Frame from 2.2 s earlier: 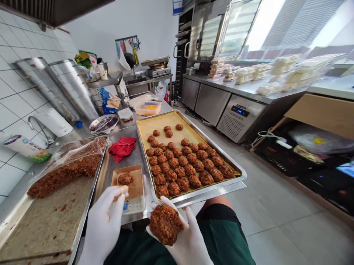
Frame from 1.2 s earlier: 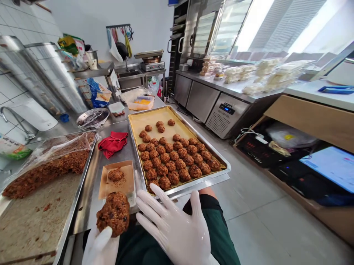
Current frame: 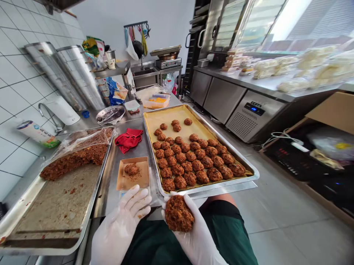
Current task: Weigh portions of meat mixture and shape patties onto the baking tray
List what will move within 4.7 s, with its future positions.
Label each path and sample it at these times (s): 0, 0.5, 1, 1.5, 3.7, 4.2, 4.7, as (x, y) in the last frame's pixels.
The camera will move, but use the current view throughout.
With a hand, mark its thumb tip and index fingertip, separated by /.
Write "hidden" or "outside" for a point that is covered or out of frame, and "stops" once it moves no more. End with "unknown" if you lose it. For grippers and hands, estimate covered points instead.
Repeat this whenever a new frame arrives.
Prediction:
large lump of meat mixture: (179, 213) (173, 211) (170, 212) (177, 212) hidden hidden (182, 215)
left hand: (121, 203)/(137, 188) (81, 201)/(90, 189) (110, 189)/(112, 184) (164, 223)/(166, 209) unknown
right hand: (181, 195)/(173, 193) (176, 202)/(167, 196) (178, 198)/(167, 190) (185, 200)/(174, 191) (276, 211)/(275, 215) unknown

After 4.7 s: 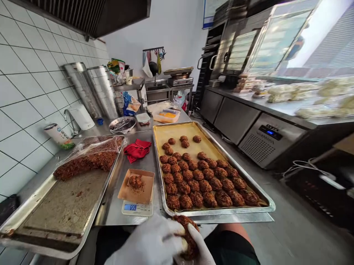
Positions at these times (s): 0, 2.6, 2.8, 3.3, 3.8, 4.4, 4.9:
large lump of meat mixture: (187, 236) (196, 233) (198, 233) (225, 235) (259, 239) (205, 230) (181, 236)
small meat patty: (136, 182) (160, 195) (163, 187) (185, 168) (190, 161) (195, 154) (195, 154)
left hand: (177, 243)/(188, 243) (170, 178)/(167, 187) (170, 171)/(173, 175) (202, 165)/(198, 167) (216, 158)/(216, 156) (206, 224)/(204, 208) (178, 218)/(180, 228)
right hand: (188, 225)/(181, 223) (235, 222)/(241, 218) (242, 221)/(255, 211) (262, 242)/(264, 216) (289, 230)/(254, 214) (217, 209)/(208, 202) (183, 214)/(174, 209)

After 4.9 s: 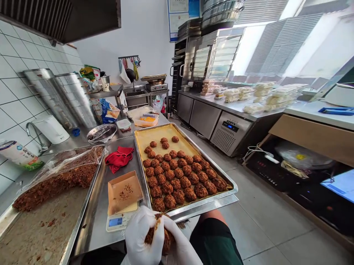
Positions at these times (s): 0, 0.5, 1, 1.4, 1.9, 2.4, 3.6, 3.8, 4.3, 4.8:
large lump of meat mixture: (161, 237) (166, 229) (168, 234) (176, 227) (168, 228) (164, 234) (166, 238) (167, 236) (169, 235) (175, 234)
small meat patty: hidden hidden (143, 220) (124, 193) (125, 190) stops
left hand: (158, 219)/(160, 229) (162, 219)/(161, 210) (152, 210)/(148, 209) (132, 190)/(132, 189) (127, 208)/(129, 206) (151, 236)/(156, 225) (150, 235)/(153, 232) (155, 242)/(159, 230) (150, 237)/(157, 233) (125, 212)/(125, 207)
right hand: (162, 214)/(154, 211) (173, 217)/(166, 210) (164, 222)/(161, 212) (176, 213)/(172, 206) (173, 212)/(165, 206) (168, 216)/(157, 210) (163, 227)/(163, 219) (167, 225)/(165, 217) (160, 232)/(164, 220) (170, 220)/(170, 216)

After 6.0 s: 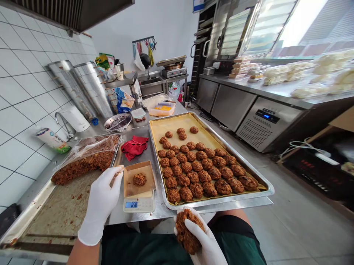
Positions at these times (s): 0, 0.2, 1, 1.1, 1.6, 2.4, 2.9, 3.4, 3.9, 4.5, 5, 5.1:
small meat patty: (139, 179) (139, 179) (133, 175) (131, 180) (134, 204) (135, 205) (133, 209) (131, 204) (135, 204) (125, 205) (131, 205) (125, 216)
left hand: (121, 174)/(123, 169) (129, 172)/(133, 166) (140, 164)/(141, 170) (139, 169)/(139, 172) (138, 186)/(140, 190) (140, 193)/(138, 196) (140, 186)/(136, 202) (128, 183)/(137, 196) (140, 192)/(141, 195) (122, 183)/(132, 198) (132, 200)/(134, 195) (132, 195)/(133, 202)
right hand: (187, 216)/(186, 209) (187, 215)/(185, 208) (195, 216)/(193, 209) (196, 216)/(193, 209) (190, 216)/(187, 209) (190, 217)/(190, 209) (189, 214)/(187, 208) (189, 215)/(189, 209) (188, 215)/(187, 209) (190, 213)/(186, 207) (193, 216)/(188, 212) (193, 216)/(188, 213)

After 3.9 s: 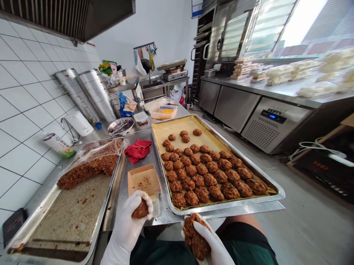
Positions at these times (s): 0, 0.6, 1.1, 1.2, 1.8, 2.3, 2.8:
small meat patty: (140, 209) (131, 210) (136, 210) (130, 222) (131, 209) (137, 220) (138, 212)
left hand: (145, 197)/(146, 199) (126, 188)/(137, 202) (137, 205)/(139, 200) (137, 199)/(138, 207) (135, 201)/(134, 197) (138, 196)/(145, 203) (150, 207)/(147, 209)
right hand: (195, 221)/(193, 214) (196, 219)/(193, 213) (200, 222)/(195, 218) (200, 223)/(194, 219) (200, 219)/(196, 213) (199, 217)/(197, 211) (200, 216)/(197, 211)

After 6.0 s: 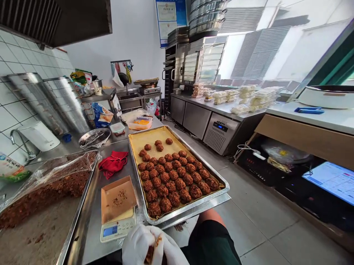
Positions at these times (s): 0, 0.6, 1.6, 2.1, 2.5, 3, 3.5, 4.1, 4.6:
large lump of meat mixture: (158, 255) (149, 250) (159, 248) (155, 252) (156, 254) (158, 254) (159, 253) stops
small meat patty: hidden (137, 247) (117, 196) (117, 196) (119, 195) (118, 196) (112, 197) stops
brown paper tray: (118, 198) (118, 198) (118, 198) (118, 198) (118, 198) (118, 198) (114, 195) stops
right hand: (152, 230)/(149, 232) (151, 229)/(146, 226) (161, 228)/(154, 217) (153, 235)/(148, 233) (155, 234)/(150, 233) (157, 233)/(153, 233) (158, 231)/(153, 233) (160, 229)/(155, 232) (160, 226)/(155, 231)

